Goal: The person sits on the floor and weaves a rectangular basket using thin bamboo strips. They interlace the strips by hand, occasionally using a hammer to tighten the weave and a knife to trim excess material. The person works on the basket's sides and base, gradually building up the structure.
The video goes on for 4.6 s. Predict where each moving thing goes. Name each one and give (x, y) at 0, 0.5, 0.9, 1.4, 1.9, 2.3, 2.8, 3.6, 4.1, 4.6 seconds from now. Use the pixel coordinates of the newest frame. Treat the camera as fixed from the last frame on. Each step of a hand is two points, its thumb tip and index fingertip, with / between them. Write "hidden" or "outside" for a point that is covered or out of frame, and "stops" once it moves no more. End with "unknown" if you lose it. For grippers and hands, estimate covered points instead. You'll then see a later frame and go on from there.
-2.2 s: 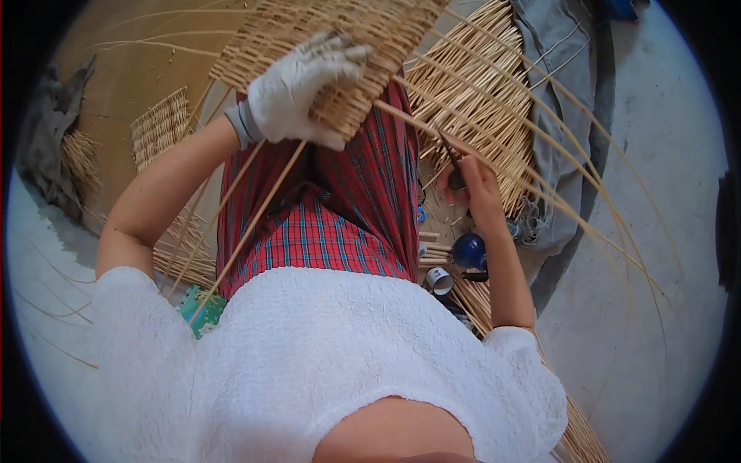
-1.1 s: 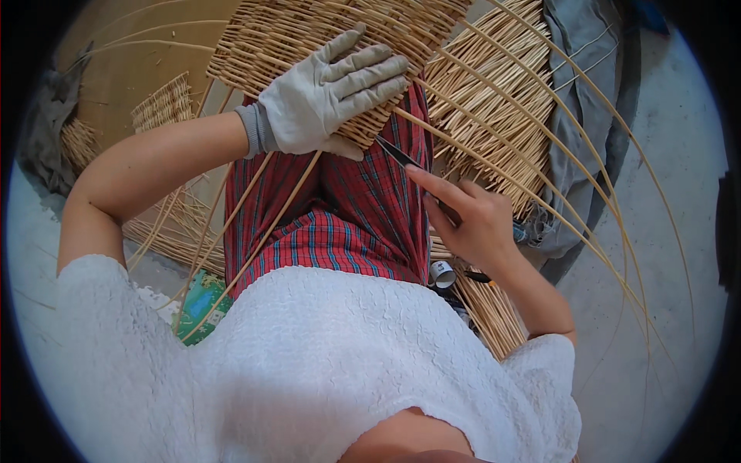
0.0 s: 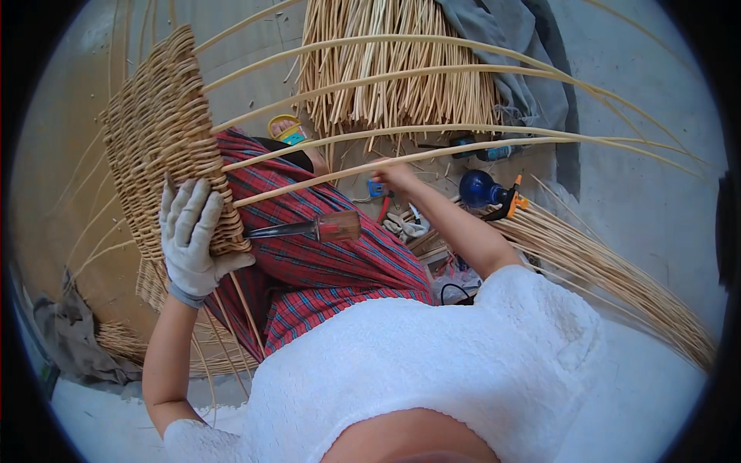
rectangular woven wicker panel with long spokes: (168, 150) (169, 154) (169, 169) (166, 192) (172, 190) (173, 188) (171, 188) (174, 188) (160, 183) (169, 185)
wooden-handled awl knife: (310, 228) (310, 228) (310, 228) (310, 228) (307, 235) (301, 220) (345, 164) (288, 321) stops
long thin wicker strip: hidden hidden (402, 177) (425, 211) (413, 213) (386, 171) (427, 157) (415, 191) (473, 205) (444, 195)
left hand: (254, 258)/(217, 191) (249, 268)/(210, 199) (251, 263)/(210, 197) (259, 258)/(215, 191) (263, 259)/(221, 194) (264, 247)/(228, 193) (264, 245)/(227, 191) (269, 242)/(227, 181) (276, 233)/(235, 167) (272, 235)/(235, 179)
right hand: (371, 164)/(367, 167) (361, 158)/(365, 151) (405, 152)/(395, 151) (366, 221)/(375, 215) (334, 210)/(315, 205) (296, 201)/(287, 205) (360, 166)/(360, 149) (302, 204)/(272, 209) (298, 208)/(277, 202) (298, 203)/(280, 203)

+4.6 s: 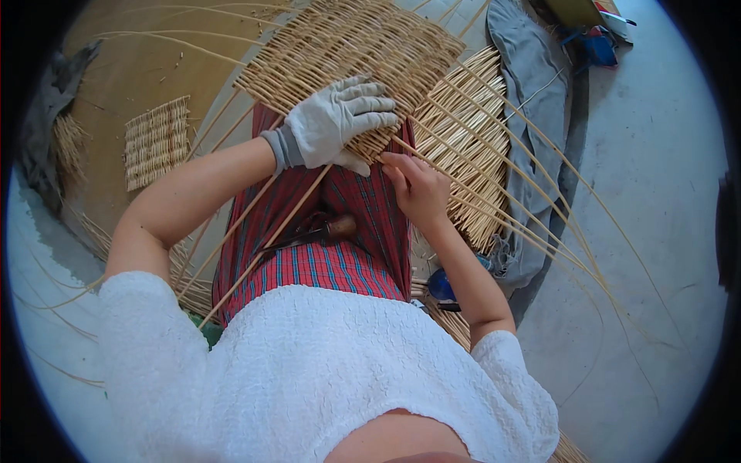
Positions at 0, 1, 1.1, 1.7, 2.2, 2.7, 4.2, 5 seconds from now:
rectangular woven wicker panel with long spokes: (351, 64) (336, 65) (341, 47) hidden outside (295, 71) hidden hidden
wooden-handled awl knife: (321, 231) (371, 196) (433, 165) (459, 134) (501, 11) (399, 89) hidden hidden
long thin wicker strip: (504, 223) (466, 210) (480, 194) hidden hidden hidden hidden hidden
left hand: (362, 169)/(396, 112) (252, 56)/(249, 55) (257, 29)/(253, 28) unknown
right hand: (397, 168)/(388, 156) (369, 213)/(366, 193) (411, 166)/(412, 148) (445, 131)/(451, 125) (464, 14)/outside (370, 83)/(395, 82) unknown

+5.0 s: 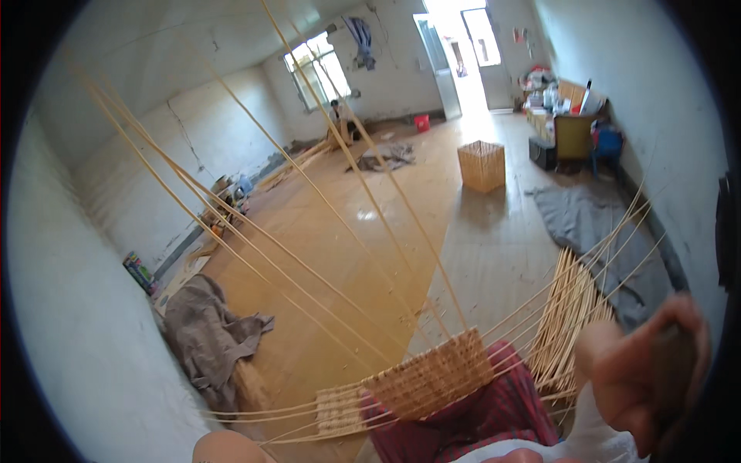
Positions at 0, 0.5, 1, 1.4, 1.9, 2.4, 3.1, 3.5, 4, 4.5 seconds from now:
rectangular woven wicker panel with long spokes: (428, 375) (428, 375) (428, 375) (428, 375) (441, 377) (442, 381) (440, 381) (442, 381) (441, 380) (427, 384)
wooden-handled awl knife: (669, 370) (578, 342) (526, 348) (509, 348) (497, 349) (472, 361) (460, 342) (467, 333) (463, 334) (439, 396)
left hand: (316, 340)/(290, 308) (325, 335)/(299, 304) (335, 351)/(309, 328) (338, 364)/(312, 344) (403, 375)/(382, 359) (420, 387)/(397, 375) (419, 380)/(404, 368) (415, 381)/(407, 373) (394, 374)/(361, 361) (358, 337)/(376, 336)
right hand: (602, 451)/(627, 438) (574, 420)/(576, 436) unknown

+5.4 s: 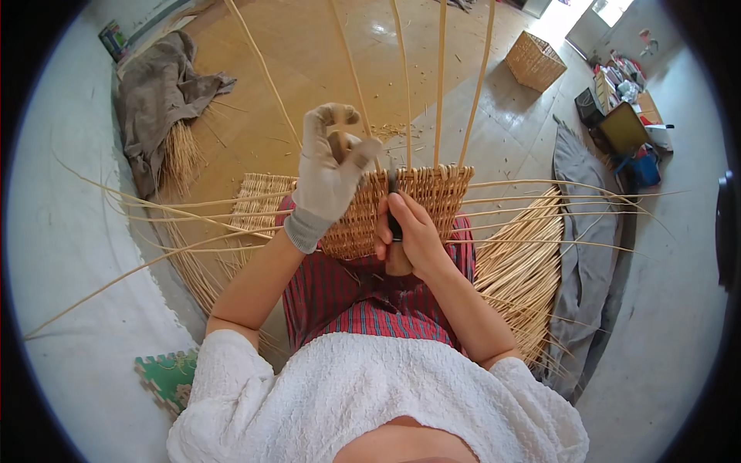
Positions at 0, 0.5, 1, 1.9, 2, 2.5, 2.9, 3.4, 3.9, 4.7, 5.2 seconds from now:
rectangular woven wicker panel with long spokes: (388, 212) (404, 202) (391, 210) stops
wooden-handled awl knife: (395, 220) (385, 239) (459, 346) (459, 346) (459, 346) hidden hidden hidden hidden hidden hidden
white work glove with gray cuff: hidden hidden hidden (418, 375) (445, 359) (507, 298) (511, 277) (495, 299) (497, 285) (501, 244) (496, 244)
left hand: (368, 136)/(361, 129) (406, 138)/(409, 129) (535, 316)/(522, 320) (508, 331)/(496, 330) (475, 323)/(462, 326) (490, 328)/(491, 304) (496, 306)/(494, 296) (503, 307)/(496, 301) (488, 351)/(484, 346) (498, 346)/(497, 340) (491, 362)/(488, 355)
right hand: (394, 195)/(382, 211) (373, 200)/(360, 214) (429, 346)/(430, 348) (428, 382)/(427, 385) (450, 354)/(444, 357) (523, 298)/(520, 285) (520, 283)/(523, 281) (487, 307)/(487, 284) (488, 260)/(474, 261) (457, 217)/(465, 198) (462, 240)/(462, 159)

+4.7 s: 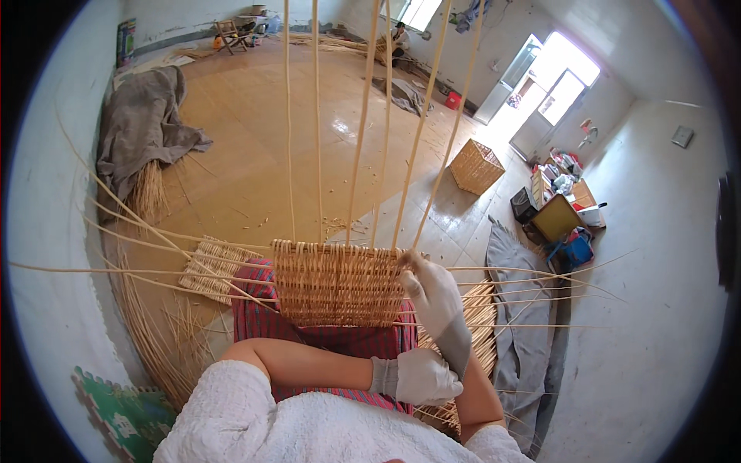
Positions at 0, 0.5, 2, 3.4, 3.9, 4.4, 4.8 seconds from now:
left hand: (444, 394)/(442, 388) (440, 408)/(436, 402) (321, 187)/(338, 184) (365, 263)/(374, 235) (370, 263)/(367, 248) (391, 266)/(385, 254) (390, 258)/(390, 234)
right hand: (401, 280)/(405, 269) (412, 278)/(409, 227) (326, 148)/(311, 142) (380, 197)/(371, 182) (459, 261)/(456, 253) (463, 282)/(458, 273) (412, 205)/(415, 192)

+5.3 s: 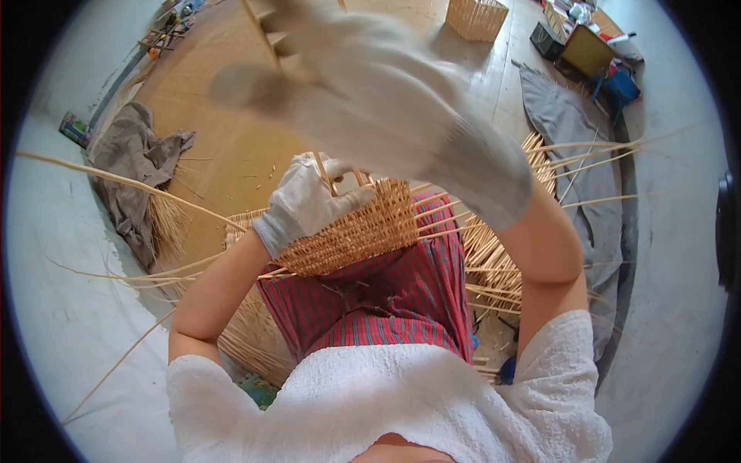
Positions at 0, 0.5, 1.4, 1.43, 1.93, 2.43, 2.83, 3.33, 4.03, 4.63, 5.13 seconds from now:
rectangular woven wicker panel with long spokes: (342, 229) (348, 225) (358, 238) (358, 234) (370, 240) (340, 250) (373, 232) (343, 231) (321, 224) (382, 239) (372, 249)
thick wooden stick: hidden hidden hidden hidden hidden hidden hidden (483, 370) (461, 368) (569, 263) (415, 132)
left hand: (370, 198)/(360, 176) (384, 205)/(370, 181) (405, 212)/(407, 169) (401, 213)/(404, 172) (394, 213)/(394, 176) (356, 197)/(359, 162) (382, 207)/(389, 171) (326, 177)/(334, 156) (293, 167)/(289, 138) (379, 217)/(384, 184) (404, 238)/(410, 194)
right hand: (262, 88)/(270, 29) (505, 167)/(495, 144) (385, 131)/(386, 135) (391, 142)/(392, 145) (396, 210)/(393, 188) (275, 115)/(279, 60) (506, 142)/(476, 151) (450, 330)/(448, 329) (451, 349)/(449, 359) (576, 270)/(580, 253) (407, 51)/(391, 58)

